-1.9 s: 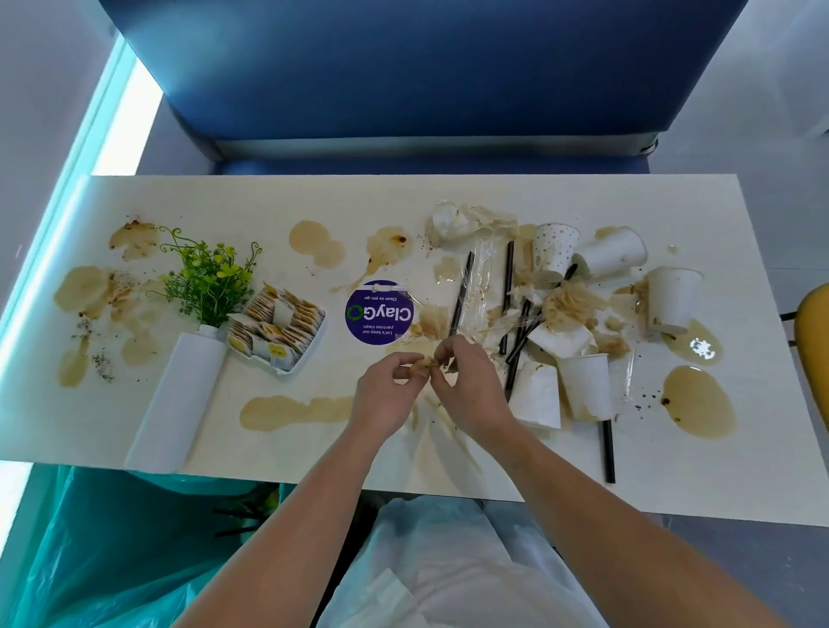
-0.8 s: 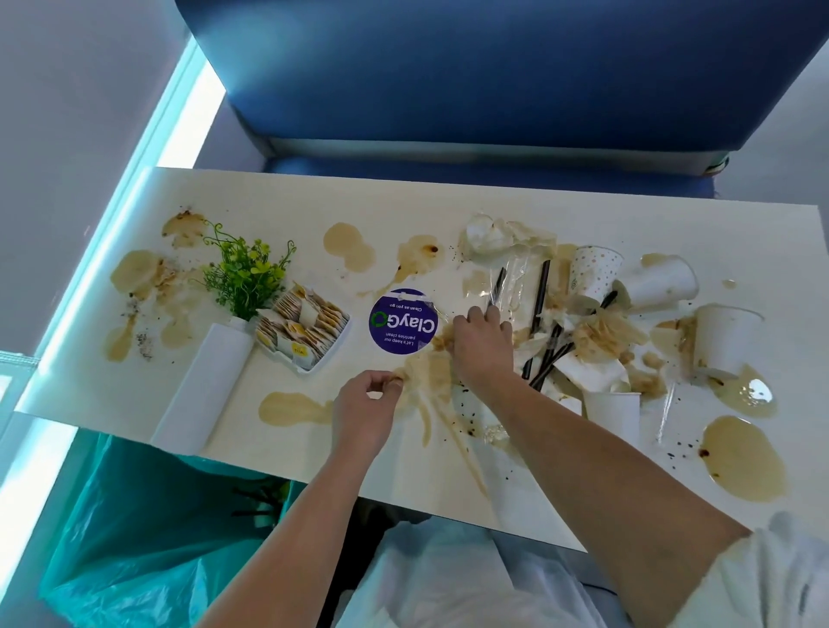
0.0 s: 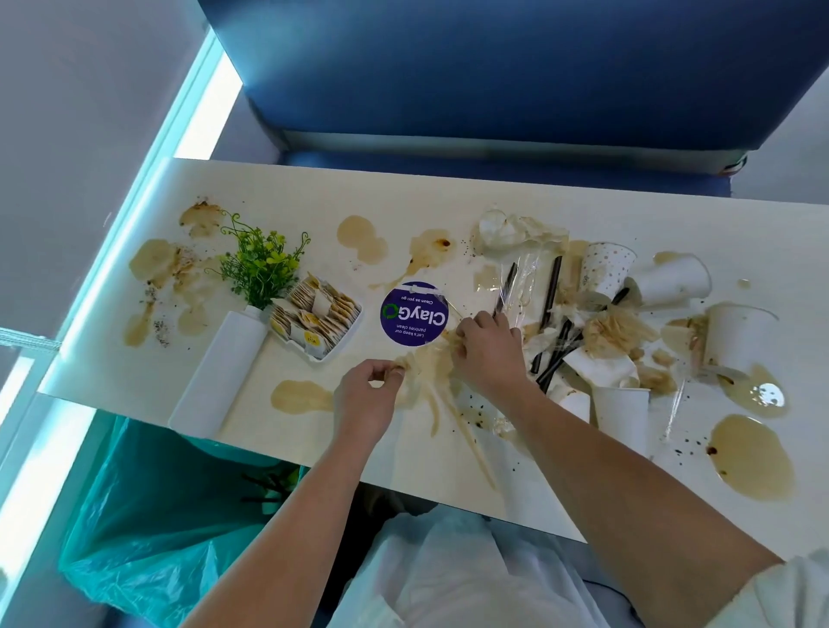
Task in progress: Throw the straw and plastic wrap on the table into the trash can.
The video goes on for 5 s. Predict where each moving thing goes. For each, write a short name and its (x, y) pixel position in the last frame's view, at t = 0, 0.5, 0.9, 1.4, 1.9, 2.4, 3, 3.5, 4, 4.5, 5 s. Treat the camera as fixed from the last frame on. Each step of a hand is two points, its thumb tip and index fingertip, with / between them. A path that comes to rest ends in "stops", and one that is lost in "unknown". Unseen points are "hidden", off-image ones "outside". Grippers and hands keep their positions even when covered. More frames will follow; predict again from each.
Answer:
stained paper scrap: (402, 364) (404, 369) (375, 367) (277, 395) (174, 457) (113, 498) hidden hidden hidden hidden hidden
stained paper scrap: (452, 339) (457, 340) (428, 317) (303, 348) (98, 448) (44, 496) hidden hidden hidden hidden hidden
black straw: (503, 295) (503, 295) (503, 295) (503, 295) (503, 295) (503, 295) (503, 295) (503, 295) (503, 295) (503, 295) (493, 314)
left hand: (397, 365)/(396, 367) (399, 370)/(398, 374) (368, 365)/(369, 368) (276, 395)/(280, 398) (158, 467)/(161, 470) (104, 502)/(106, 505) (112, 517)/(115, 509) (88, 447)/(87, 436) (287, 368)/(279, 349) (460, 352)/(455, 340) (490, 358)/(480, 336)
right hand: (461, 343)/(463, 334) (473, 350)/(466, 338) (441, 325)/(435, 314) (331, 353)/(328, 357) (170, 437)/(163, 429) (129, 480)/(125, 481) (155, 484)/(146, 464) (148, 422)/(136, 403) (371, 362)/(373, 337) (517, 350)/(514, 328) (561, 352)/(557, 329)

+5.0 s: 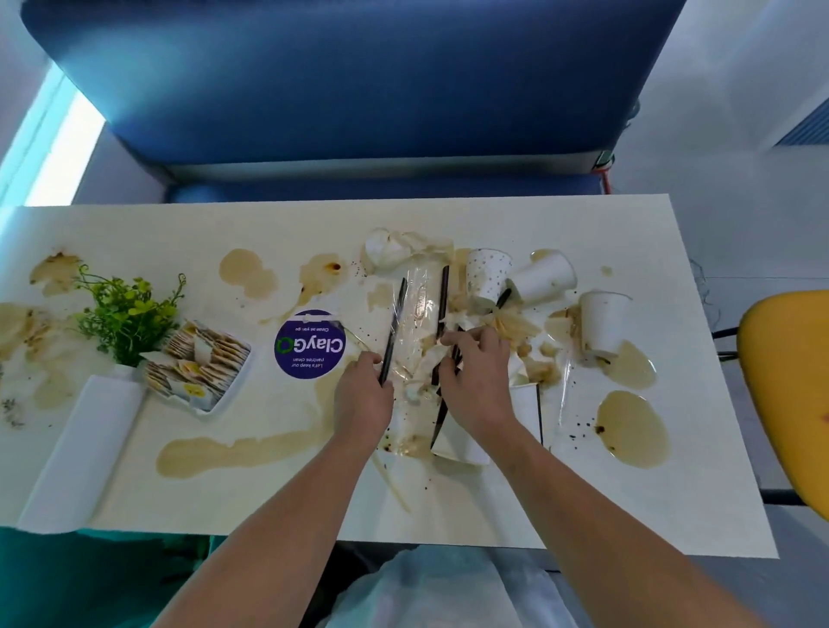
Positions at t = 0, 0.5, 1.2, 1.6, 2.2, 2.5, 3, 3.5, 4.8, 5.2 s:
black straw: (392, 331) (376, 337) (332, 340) (328, 332) (282, 338) (210, 366) outside outside hidden hidden
clear plastic straw wrapper: (413, 324) (413, 324) (413, 324) (386, 304) (294, 311) (98, 384) outside outside hidden hidden
left hand: (389, 378)/(378, 356) (378, 387)/(369, 372) (337, 399)/(321, 376) (335, 393)/(321, 371) (295, 403)/(285, 385) (235, 430)/(222, 415) (26, 557)/(6, 545) outside (100, 464)/(91, 445) (266, 393)/(256, 378)
right hand: (450, 361)/(444, 338) (430, 361)/(425, 344) (402, 351)/(400, 346) (392, 345)/(377, 330) (346, 352)/(332, 331) (287, 366)/(264, 342) (63, 491)/(18, 455) outside (194, 438)/(183, 421) (367, 363)/(375, 349)

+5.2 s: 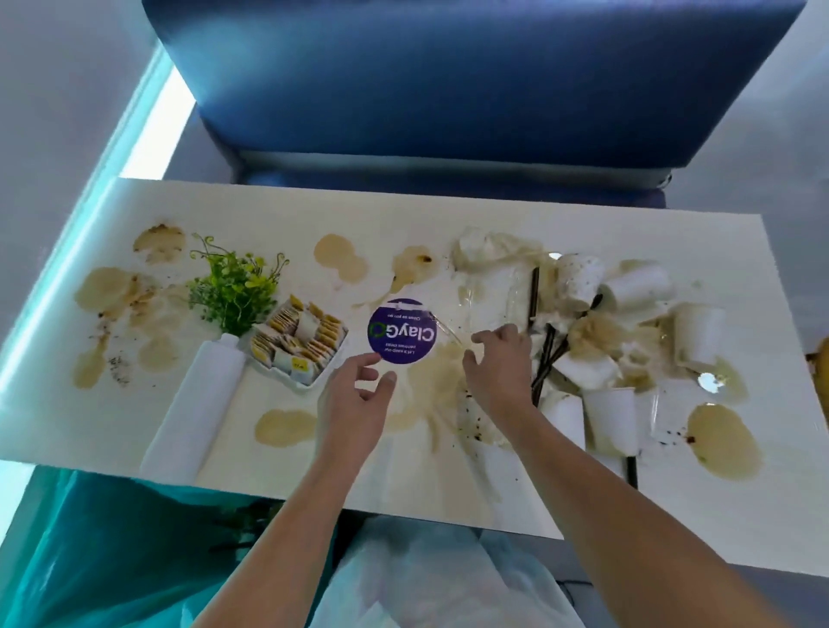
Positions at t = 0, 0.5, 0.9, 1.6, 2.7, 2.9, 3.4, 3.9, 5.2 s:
clear plastic straw wrappers: (469, 324) (469, 324) (469, 324) (453, 331) (420, 307) (419, 309) (415, 315) (419, 310) (443, 284)
left hand: (392, 368)/(382, 354) (434, 346)/(427, 334) (432, 345)/(425, 333) (442, 333)/(435, 326) (434, 301)/(437, 309) (431, 302)/(434, 310) (425, 308)/(427, 315) (430, 301)/(430, 306) (465, 298)/(463, 301)
right hand: (471, 351)/(476, 339) (488, 353)/(489, 354) (486, 362)/(491, 359) (475, 341)/(476, 341) (483, 302)/(486, 294) (481, 296)/(488, 296) (485, 312)/(484, 314) (475, 320)/(471, 325) (467, 331)/(470, 340)

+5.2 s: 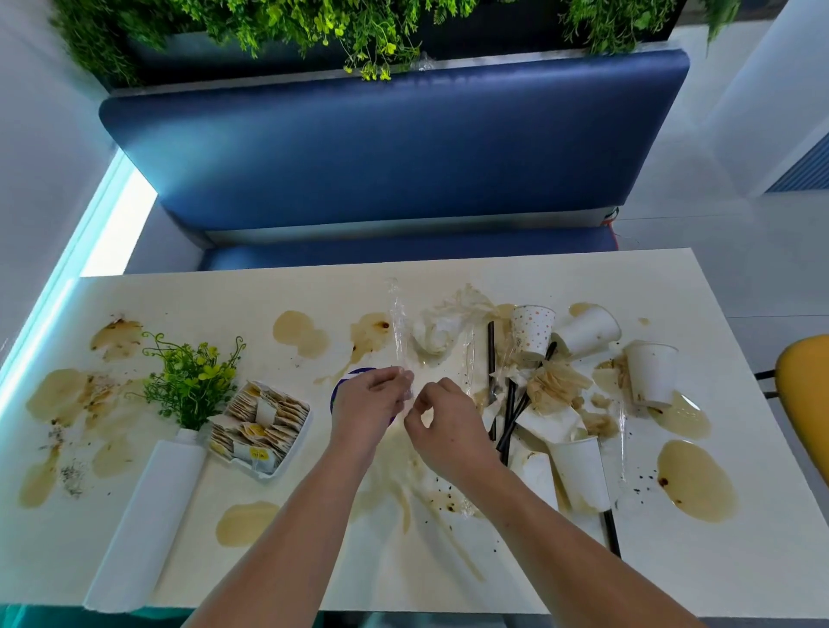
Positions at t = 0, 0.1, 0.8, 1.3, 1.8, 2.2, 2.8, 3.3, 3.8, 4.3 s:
clear plastic straw wrappers: (400, 350) (395, 347) (375, 350) (369, 351) (375, 347) (380, 354) (375, 358) (381, 370) (358, 374) (295, 429)
crumpled white tissue: (444, 326) (444, 326) (444, 326) (414, 312) (422, 316) (435, 331) (442, 337) (435, 342) (426, 336) (361, 360)
left hand: (408, 374)/(407, 376) (404, 373)/(404, 373) (380, 360)/(379, 358) (372, 358)/(372, 359) (380, 354)/(380, 354) (385, 359)/(385, 359) (379, 364)/(379, 364) (387, 377)/(386, 380) (362, 382)/(359, 384) (297, 436)/(296, 440)
right hand: (413, 408)/(417, 417) (410, 407)/(415, 414) (460, 341)/(442, 293) (450, 332)/(436, 306) (448, 324)/(447, 310) (464, 323)/(452, 303) (470, 317)/(460, 307) (464, 345)/(454, 344) (448, 334)/(427, 319) (360, 382)/(328, 369)

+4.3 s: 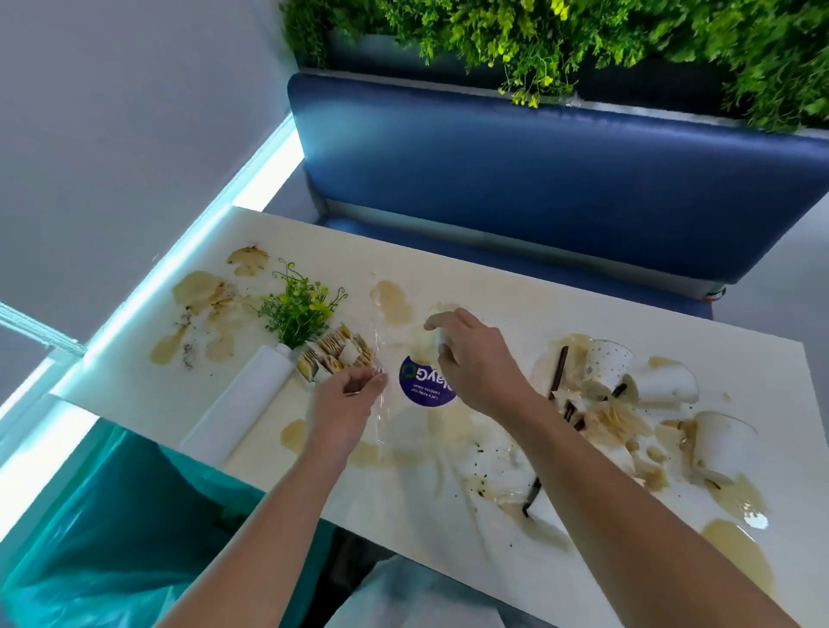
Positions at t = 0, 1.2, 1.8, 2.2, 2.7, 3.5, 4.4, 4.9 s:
clear plastic straw wrappers: (381, 366) (69, 535) hidden hidden hidden hidden hidden hidden
crumpled white tissue: (440, 337) (190, 500) (246, 552) (246, 552) hidden hidden hidden hidden
left hand: (381, 372)/(378, 376) (77, 538)/(76, 541) (73, 533)/(72, 524) (150, 461)/(147, 447) (360, 430)/(358, 410) (504, 484)/(502, 460) (521, 480)/(521, 456) (533, 452)/(547, 447)
right hand: (446, 345)/(424, 326) (99, 513)/(91, 500) (131, 513)/(123, 492) (213, 440)/(208, 417) (418, 427)/(419, 400) (522, 520)/(524, 494) (541, 456)/(537, 444) (556, 457)/(548, 433)

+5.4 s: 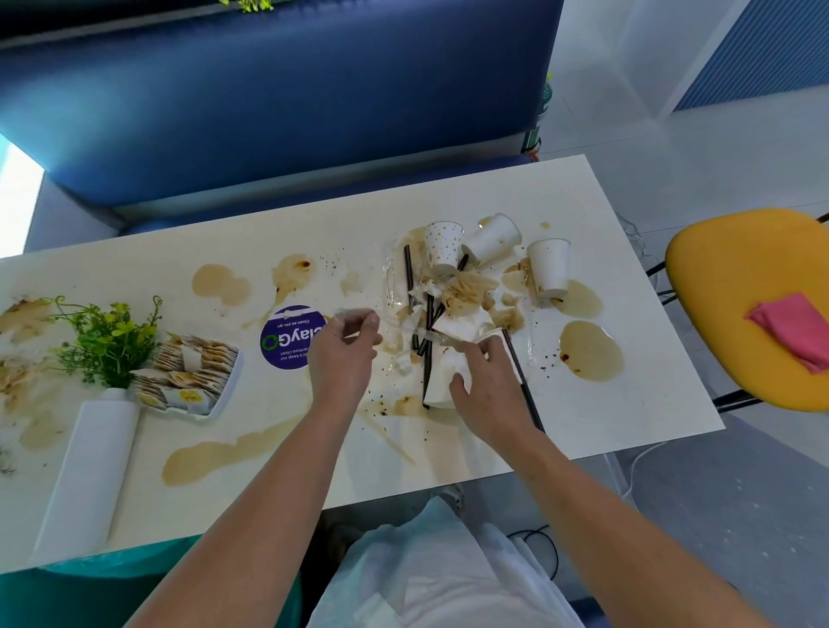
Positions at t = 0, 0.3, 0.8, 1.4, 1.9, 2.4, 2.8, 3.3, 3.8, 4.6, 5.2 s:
clear plastic straw wrappers: (382, 325) (375, 316) (351, 318) (373, 320) (333, 315) (313, 313) (308, 313) (338, 303) (374, 296) (346, 311) (328, 304)
left hand: (370, 318)/(373, 316) (349, 310)/(353, 310) (338, 307)/(339, 308) (368, 307)/(370, 308) (324, 317)/(329, 318) (312, 319)/(300, 310) (308, 315)/(297, 308) (338, 304)/(337, 295) (372, 306)/(369, 294) (338, 306)/(326, 296) (320, 307)/(321, 293)
right hand: (459, 375)/(458, 343) (438, 355)/(445, 314) (402, 343)/(400, 326) (382, 324)/(378, 331) (385, 311)/(392, 304) (393, 308)/(402, 301) (388, 307)/(392, 306) (372, 284)/(375, 292) (380, 303)/(384, 309) (414, 293)/(423, 301) (420, 298)/(422, 304)

